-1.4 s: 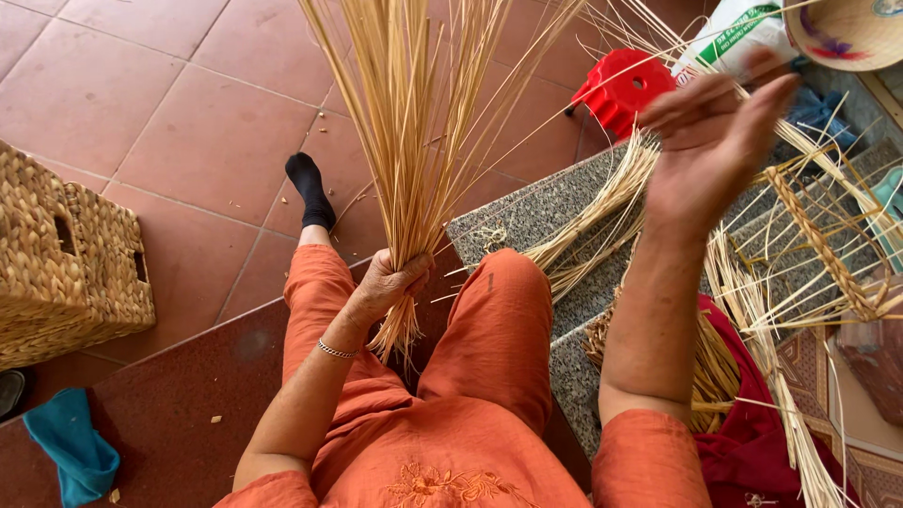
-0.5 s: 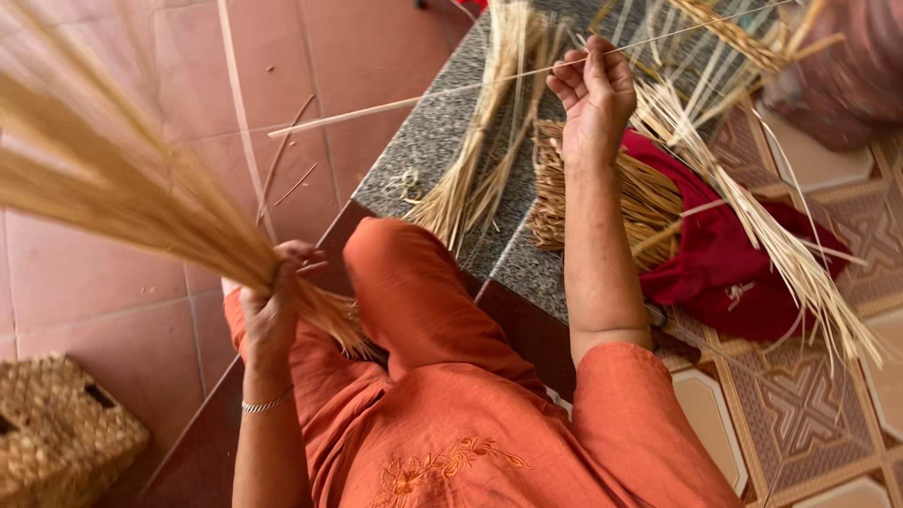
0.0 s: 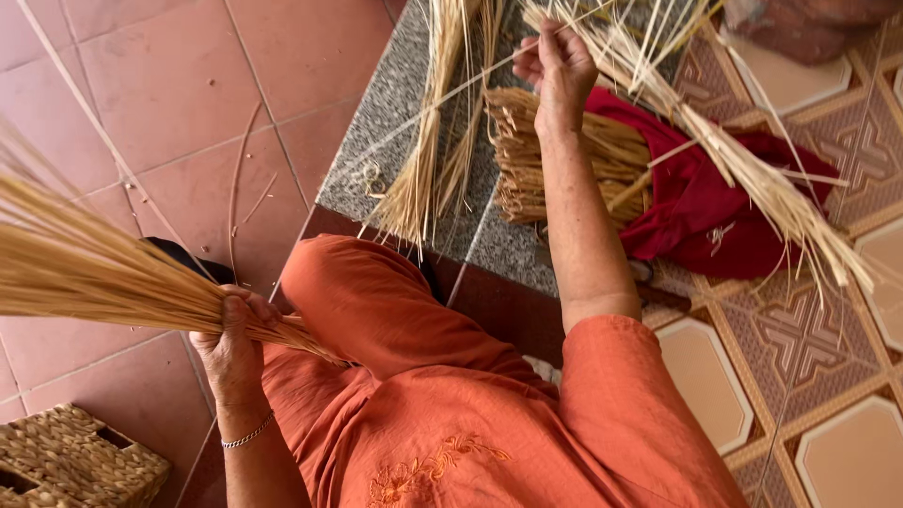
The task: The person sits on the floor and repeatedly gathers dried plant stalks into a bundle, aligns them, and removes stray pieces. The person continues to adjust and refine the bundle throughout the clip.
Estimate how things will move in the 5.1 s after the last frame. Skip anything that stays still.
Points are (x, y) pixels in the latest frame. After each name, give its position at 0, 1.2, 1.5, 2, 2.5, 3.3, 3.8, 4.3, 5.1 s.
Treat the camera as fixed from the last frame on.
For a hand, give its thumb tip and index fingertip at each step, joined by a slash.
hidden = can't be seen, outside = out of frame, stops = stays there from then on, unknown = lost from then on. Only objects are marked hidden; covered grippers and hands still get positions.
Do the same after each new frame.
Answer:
large bundle of golden dried stalks: (106, 279) (104, 303) (103, 325) (120, 315) (112, 325) (117, 307) (86, 252) (137, 163) (213, 156)
single thin pale stalk: (487, 71) (463, 129) (478, 126) (497, 140) hidden hidden hidden hidden hidden
left hand: (235, 301)/(245, 296) (223, 313)/(235, 309) (218, 323)/(230, 316) (216, 320)/(235, 313) (224, 326)/(243, 317) (237, 318)/(255, 310) (268, 292)/(275, 284) (267, 250)/(281, 248) (302, 208)/(295, 210)
right hand: (549, 31)/(545, 23) (471, 35)/(473, 42) (477, 71)/(481, 73) (505, 78)/(509, 82) (463, 104)/(475, 84) (450, 136)/(469, 106) (437, 107)/(446, 95) outside (117, 189)/(121, 196)

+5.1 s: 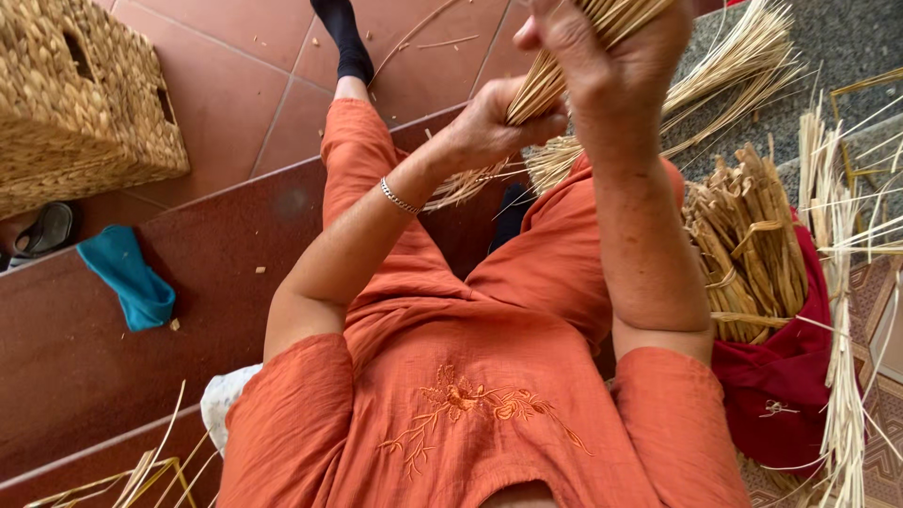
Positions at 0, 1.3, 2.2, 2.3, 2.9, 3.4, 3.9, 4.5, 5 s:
large bundle of golden dried stalks: (593, 35) outside outside outside outside outside outside stops
small bunch of long pale stalks: hidden hidden outside outside outside outside (871, 51) outside outside
left hand: (558, 130)/(548, 126) (514, 164)/(526, 154) (525, 179)/(540, 172) (526, 180)/(541, 173) (512, 183)/(528, 176) (511, 173)/(528, 164) (517, 146)/(536, 155) (514, 166)/(520, 166) (504, 163)/(503, 179)
right hand: outside/(547, 4) (504, 114)/(536, 33) outside outside (728, 12)/outside (777, 1)/outside (759, 45)/(746, 36) unknown

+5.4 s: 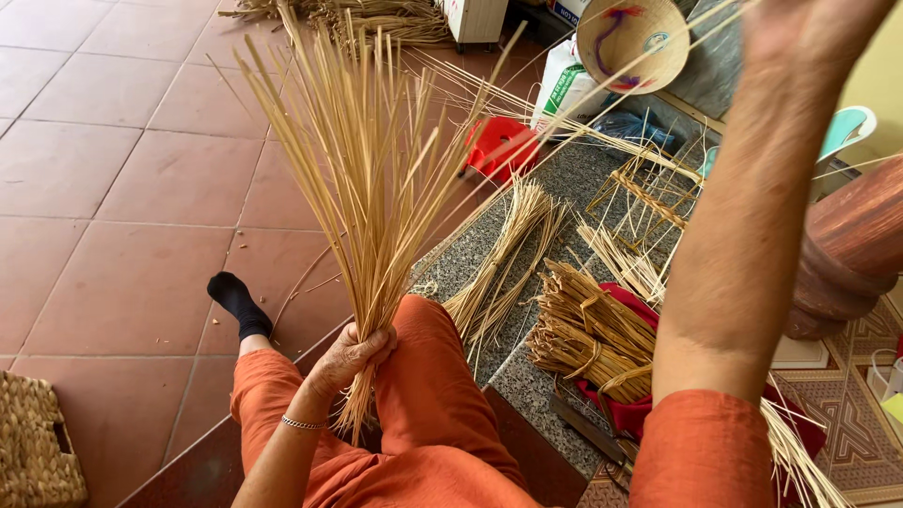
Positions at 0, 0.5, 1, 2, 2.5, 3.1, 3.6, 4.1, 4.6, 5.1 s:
large bundle of golden dried stalks: (374, 233) (373, 211) (351, 215) (289, 257) (251, 296) (238, 292) (329, 222) (344, 209) (355, 208) (372, 215)
small bunch of long pale stalks: (499, 150) (521, 161) (592, 113) (530, 249) (515, 301) (497, 298) hidden hidden hidden hidden
left hand: (382, 332)/(389, 348) (389, 321)/(388, 339) (385, 324)/(386, 317) (345, 337)/(349, 331) (331, 354)/(337, 351) (334, 354)/(334, 357) (336, 308)/(372, 317) (330, 302)/(386, 317) (336, 304)/(392, 322) (348, 312)/(401, 327)

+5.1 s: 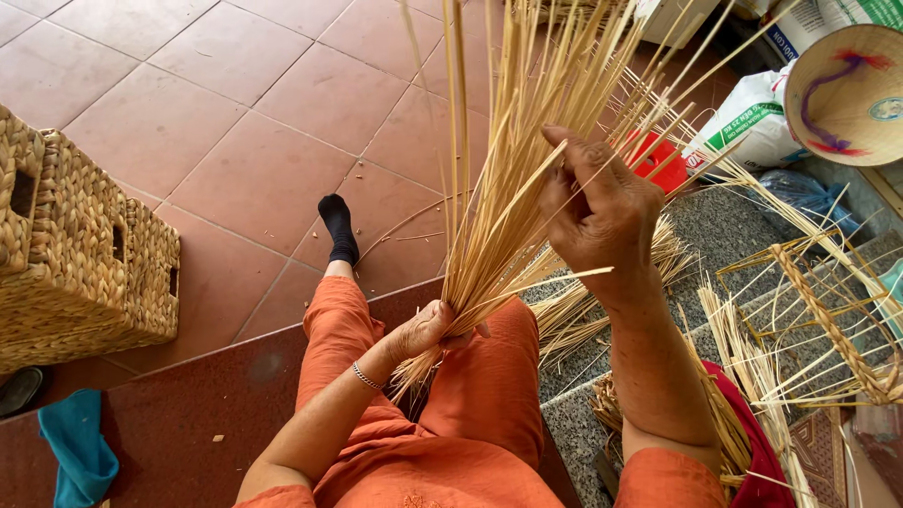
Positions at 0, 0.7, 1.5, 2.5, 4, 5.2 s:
large bundle of golden dried stalks: (501, 212) (497, 215) (467, 200) (475, 206) (480, 202) (468, 216)
few flat pale stalks: hidden hidden (531, 219) (560, 242) (576, 249) (576, 258)
left hand: (442, 302)/(483, 334) (438, 310)/(479, 341) (452, 307)/(473, 313) (457, 316)/(475, 315) (464, 318)/(476, 321) (457, 324)/(469, 323)
right hand: (559, 168)/(551, 130) (552, 190)/(534, 152) (545, 215)/(555, 202) (628, 206)/(582, 203) (551, 228)/(552, 197) (557, 234)/(612, 173)

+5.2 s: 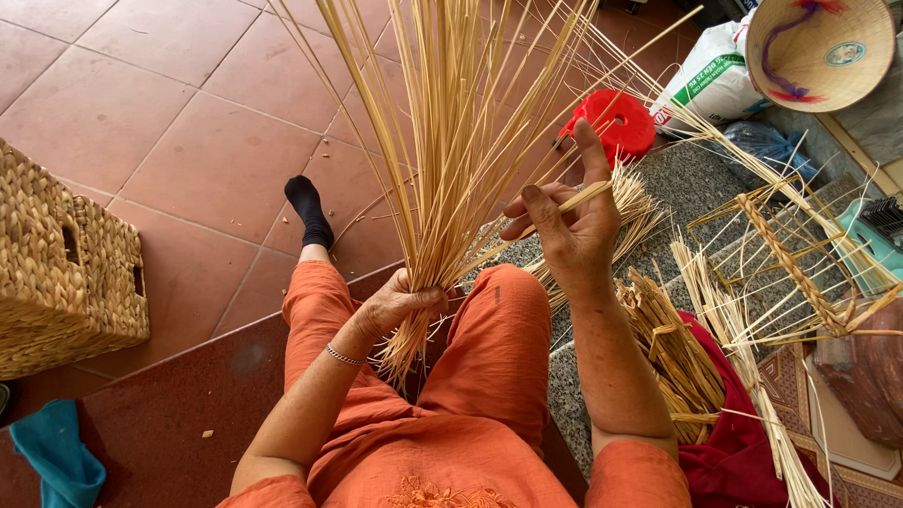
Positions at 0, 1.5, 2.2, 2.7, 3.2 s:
large bundle of golden dried stalks: (440, 183) (429, 208) (431, 207) (433, 215) (426, 212)
few flat pale stalks: (550, 214) (541, 247) (545, 247) (564, 243) (570, 251)
left hand: (438, 293)/(450, 292) (440, 296)/(453, 281) (451, 291)/(457, 274) (456, 286)/(463, 273) (452, 283)/(460, 269)
right hand: (530, 191)/(581, 126) (463, 285)/(452, 281) (471, 279)/(462, 277) (484, 272)/(477, 270) (477, 281)/(471, 278)

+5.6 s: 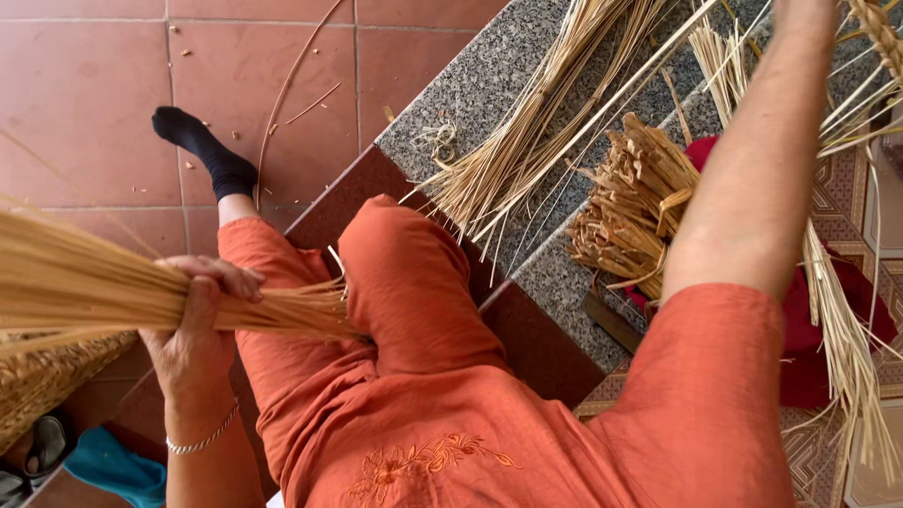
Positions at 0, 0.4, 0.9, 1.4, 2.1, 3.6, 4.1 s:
large bundle of golden dried stalks: (92, 289) (102, 240) (171, 69) (209, 21) outside (207, 52) (119, 64)
few flat pale stalks: (614, 106) (576, 105) hidden hidden hidden hidden hidden
left hand: (207, 280)/(209, 280) (264, 266)/(254, 239) (304, 197)/(309, 193) (344, 211)/(341, 199) (361, 227)/(350, 195) (306, 197)/(327, 200) (271, 202)/(280, 189)
right hand: outside outside (342, 72)/(323, 22) outside outside unknown

